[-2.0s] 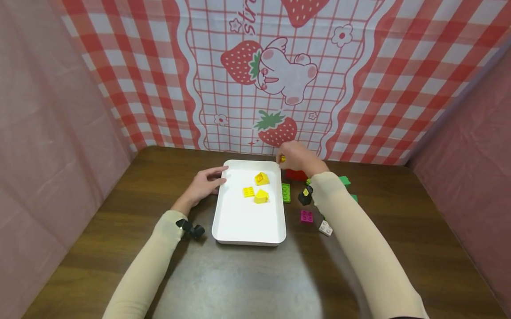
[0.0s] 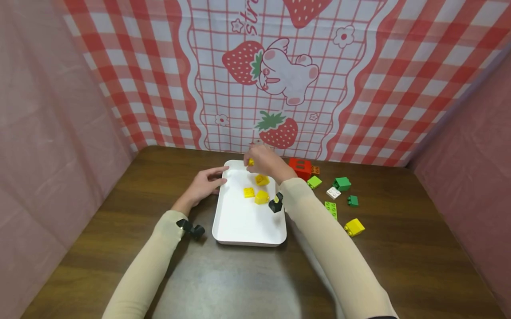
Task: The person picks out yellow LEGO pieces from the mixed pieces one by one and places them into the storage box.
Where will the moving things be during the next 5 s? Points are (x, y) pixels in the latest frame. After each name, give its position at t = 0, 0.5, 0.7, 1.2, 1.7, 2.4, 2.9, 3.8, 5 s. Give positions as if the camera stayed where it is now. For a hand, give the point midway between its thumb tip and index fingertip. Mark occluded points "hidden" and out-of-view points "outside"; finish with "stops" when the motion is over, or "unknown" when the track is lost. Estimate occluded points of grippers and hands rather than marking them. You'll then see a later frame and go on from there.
small flat yellow LEGO brick: (251, 163) (248, 170) (247, 173) (247, 175) (247, 178) (247, 179) (247, 179) (251, 181) (251, 181)
right hand: (251, 169) (248, 178) (247, 180) (247, 182) (247, 185) (248, 186) (247, 184) (248, 181) (253, 188)

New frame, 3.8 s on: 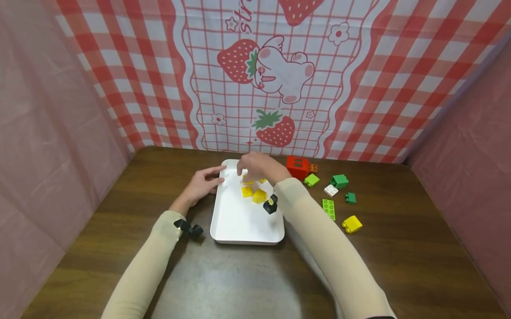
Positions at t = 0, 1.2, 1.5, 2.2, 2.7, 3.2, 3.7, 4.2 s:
right hand: (246, 180) (250, 187) (251, 189) (254, 192) (262, 197) (272, 199) (282, 203) (293, 209)

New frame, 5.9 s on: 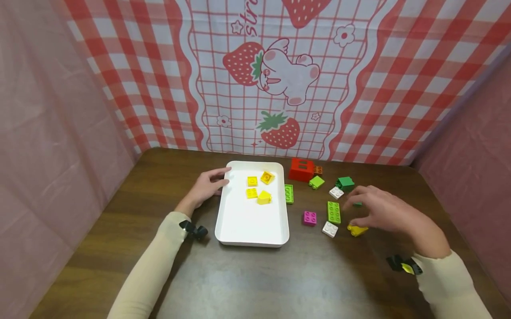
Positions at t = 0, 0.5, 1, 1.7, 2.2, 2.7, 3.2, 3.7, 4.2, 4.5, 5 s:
chunky yellow LEGO brick: (357, 229) (356, 227) (355, 226) (353, 227) (351, 227) (351, 227) (350, 218) (346, 206) (344, 199) stops
right hand: (350, 220) (353, 228) (352, 231) (350, 235) (350, 236) (350, 236) (346, 227) (342, 212) (342, 201) stops

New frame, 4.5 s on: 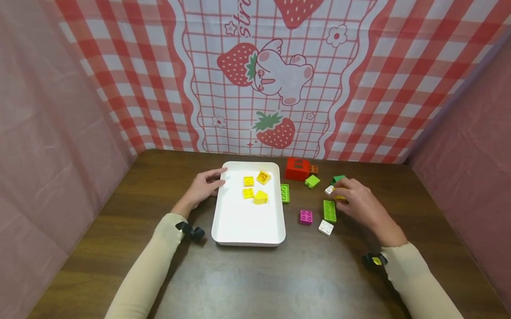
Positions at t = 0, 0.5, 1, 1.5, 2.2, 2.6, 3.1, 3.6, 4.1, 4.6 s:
chunky yellow LEGO brick: (340, 198) (339, 196) (339, 188) (334, 189) (325, 187) (315, 185) (303, 181) (291, 178) (280, 173) (271, 170)
right hand: (338, 199) (337, 198) (335, 191) (329, 192) (321, 190) (312, 187) (301, 183) (289, 181) (276, 178) (270, 177)

